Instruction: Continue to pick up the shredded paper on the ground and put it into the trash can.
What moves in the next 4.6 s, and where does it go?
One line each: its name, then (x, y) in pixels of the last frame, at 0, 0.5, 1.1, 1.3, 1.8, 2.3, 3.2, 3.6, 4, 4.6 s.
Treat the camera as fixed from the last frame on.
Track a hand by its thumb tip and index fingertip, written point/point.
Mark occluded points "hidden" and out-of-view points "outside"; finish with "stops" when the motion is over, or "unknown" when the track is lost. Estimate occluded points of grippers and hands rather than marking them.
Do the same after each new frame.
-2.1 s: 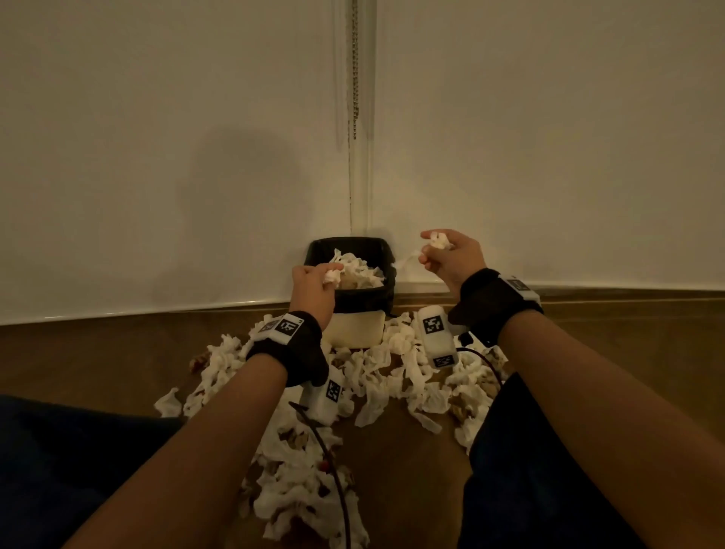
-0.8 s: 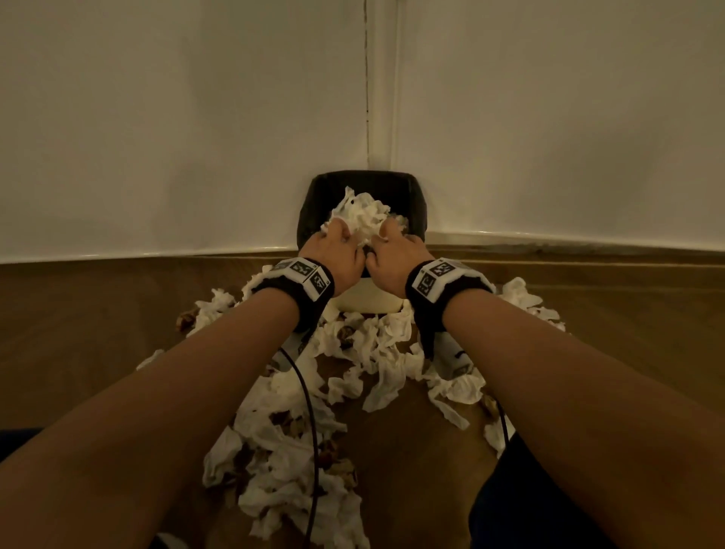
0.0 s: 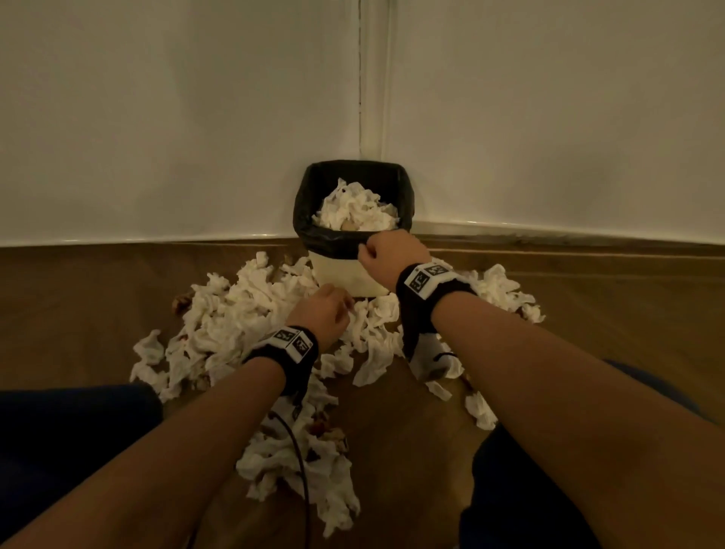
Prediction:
crumpled white paper strip: (375, 355) (375, 355) (375, 355) (370, 357) (359, 345) (380, 278) hidden hidden hidden (407, 201)
white paper scrap: hidden hidden (339, 340) (337, 340) (326, 329) (332, 298) (341, 221) (333, 222) (326, 223) (335, 202)
left hand: (348, 307)/(350, 301) (339, 381)/(352, 369) (339, 328)/(349, 324) (325, 329)/(345, 323) (321, 331)/(331, 321) (318, 293)/(333, 275) (345, 214)/(365, 223) (325, 208)/(346, 217) (326, 226)/(337, 222) (327, 210)/(337, 188)
right hand: (360, 243)/(374, 260) (387, 342)/(386, 339) (374, 346)/(392, 323) (358, 371)/(382, 335) (375, 343)/(380, 345) (395, 282)/(400, 276) (497, 191)/(465, 221) (510, 207)/(478, 177) (499, 144)/(442, 181) (399, 212)/(393, 193)

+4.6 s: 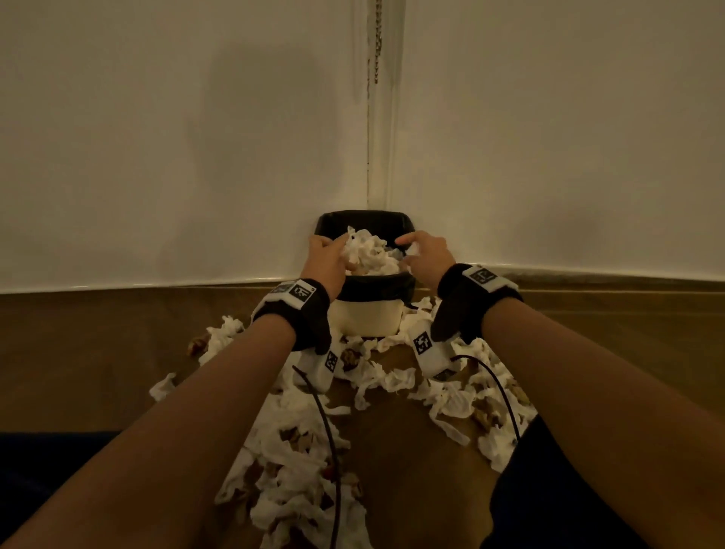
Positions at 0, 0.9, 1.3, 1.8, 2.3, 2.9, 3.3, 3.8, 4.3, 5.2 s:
crumpled white paper shreds: (365, 379) (365, 379) (365, 379) (359, 378) (353, 376) (332, 347) (330, 355) (327, 344) (326, 287) (387, 226)
twisted white paper piece: (398, 379) (398, 379) (398, 379) (398, 379) (398, 379) (355, 383) (345, 391) (347, 365) (390, 294) (533, 256)
left hand: (339, 259)/(347, 238) (352, 264)/(353, 262) (363, 346)/(366, 341) (359, 408)/(378, 376) (347, 371)/(352, 365) (317, 342)/(319, 334) (325, 334)/(316, 340) (320, 342)/(324, 331) (341, 277)/(331, 281) (378, 225)/(388, 211)
right hand: (405, 258)/(399, 242) (374, 251)/(375, 249) (416, 284)/(417, 282) (401, 340)/(400, 347) (395, 356)/(394, 355) (352, 390)/(370, 367) (336, 401)/(364, 375) (351, 372)/(356, 370) (419, 273)/(400, 276) (501, 220)/(505, 207)

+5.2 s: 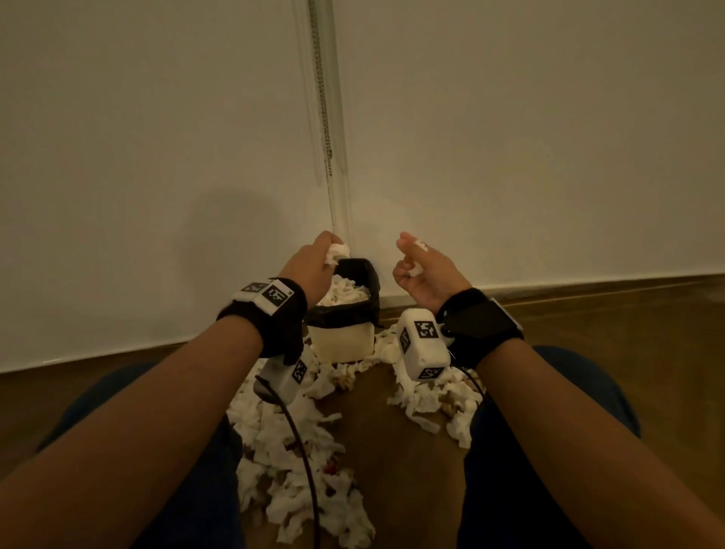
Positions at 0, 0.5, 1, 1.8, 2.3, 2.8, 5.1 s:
crumpled white paper shreds: (336, 252) hidden hidden (325, 249) (325, 268) hidden hidden
twisted white paper piece: (417, 260) hidden hidden (364, 250) (351, 258) hidden hidden
left hand: (334, 256)/(340, 248) (333, 265)/(360, 250) (355, 230)/(350, 265) (319, 257)/(330, 242) (322, 278)/(329, 260) (312, 315)/(328, 314) (273, 347)/(279, 340)
right hand: (400, 244)/(401, 238) (419, 276)/(425, 271) (420, 255)/(399, 259) (360, 254)/(369, 243) (355, 272)/(362, 255) (356, 277)/(346, 287) (352, 367)/(349, 367)

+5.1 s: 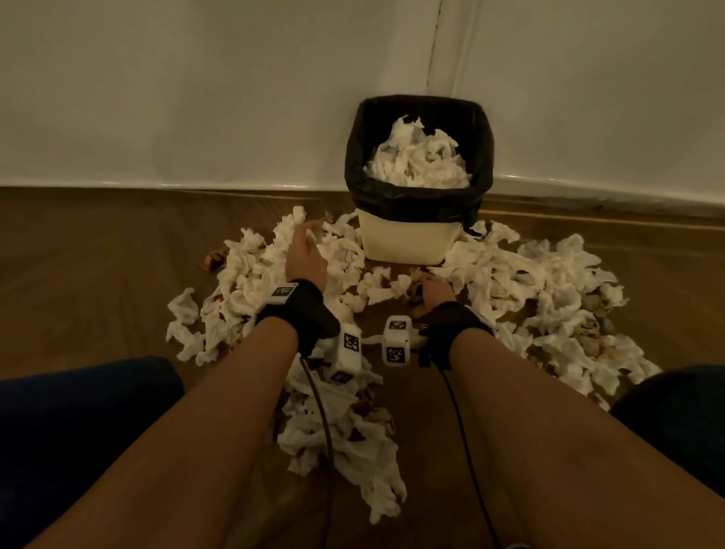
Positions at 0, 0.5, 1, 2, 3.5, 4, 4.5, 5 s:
small white paper shred: (312, 237) (325, 246) (342, 201) hidden hidden hidden hidden hidden
crumpled paper scrap: (415, 289) (411, 261) (446, 204) (483, 143) hidden hidden hidden hidden
left hand: (310, 234)/(320, 223) (336, 262)/(330, 242) (339, 209)/(351, 192) (374, 138)/(388, 151) (421, 180)/(408, 196) (377, 191)/(379, 205) (373, 273)/(376, 273) (370, 292)/(395, 270)
right hand: (418, 279)/(412, 276) (412, 257)/(412, 256) (431, 200)/(433, 176) (476, 99)/(467, 108) (435, 167)/(435, 167) (420, 134)/(430, 150) (388, 251)/(411, 266) (414, 298)/(413, 288)

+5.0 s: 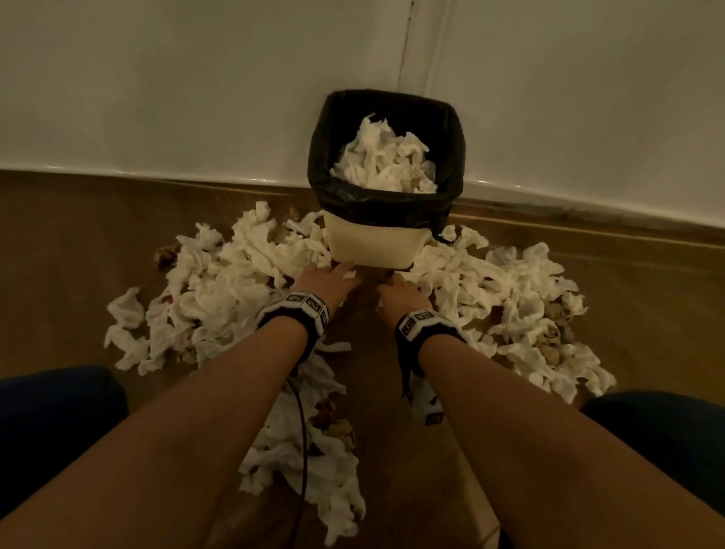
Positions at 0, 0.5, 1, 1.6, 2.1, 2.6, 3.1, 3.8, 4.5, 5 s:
small white paper scrap: (349, 275) (344, 274) (299, 252) (299, 211) (343, 139) (398, 98) hidden hidden hidden hidden
small white paper strip: (393, 299) (395, 292) (396, 286) (425, 222) (451, 163) (450, 116) (429, 118) stops
left hand: (332, 297)/(359, 274) (341, 274)/(344, 264) (298, 253)/(301, 242) (306, 216)/(319, 213) (337, 135)/(356, 121) (389, 98)/(402, 74) (380, 111)/(397, 102) (333, 305)/(344, 306) (323, 368)/(341, 331) (316, 333)/(329, 319)
right hand: (377, 305)/(377, 294) (387, 299)/(388, 298) (393, 250)/(396, 258) (442, 201)/(416, 199) (456, 152)/(432, 145) (460, 126)/(453, 117) (465, 124)/(444, 118) (378, 234)/(366, 245) (365, 319)/(362, 319) (348, 362)/(350, 356)

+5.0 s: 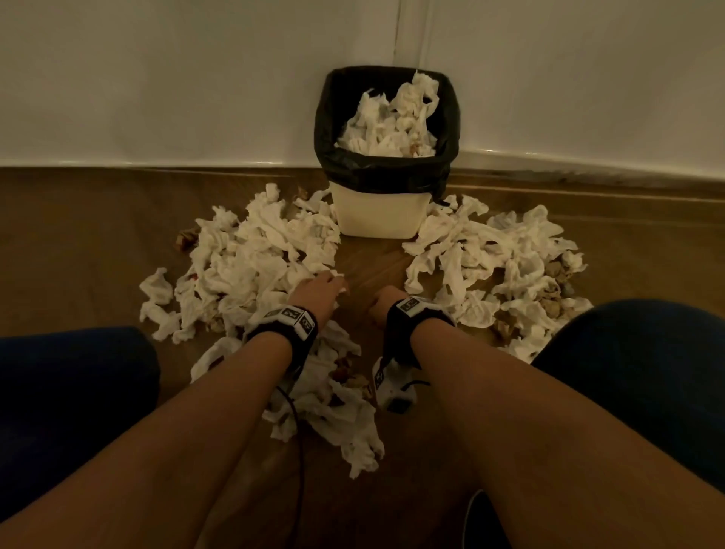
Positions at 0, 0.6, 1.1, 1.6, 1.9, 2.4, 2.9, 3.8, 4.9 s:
large crumpled white tissue: (335, 283) (352, 291) (355, 277) (355, 231) (356, 207) (333, 182) (330, 184) (353, 143) (348, 138)
red-brown crumpled scrap: hidden hidden hidden hidden hidden (389, 183) (435, 144) (480, 88) (466, 96)
left hand: (330, 300)/(341, 288) (334, 289)/(343, 265) (356, 255)/(363, 258) (340, 207)/(335, 189) (325, 187)/(342, 167) (328, 179)/(328, 175) (303, 146)/(304, 130) (337, 136)/(355, 124) (338, 136)/(348, 101)
right hand: (361, 324)/(363, 320) (326, 372)/(346, 351) (338, 369)/(340, 346) (352, 315)/(347, 311) (358, 276)/(348, 264) (380, 197)/(375, 180) (430, 150)/(418, 123) (472, 94)/(480, 51) (466, 80)/(459, 65)

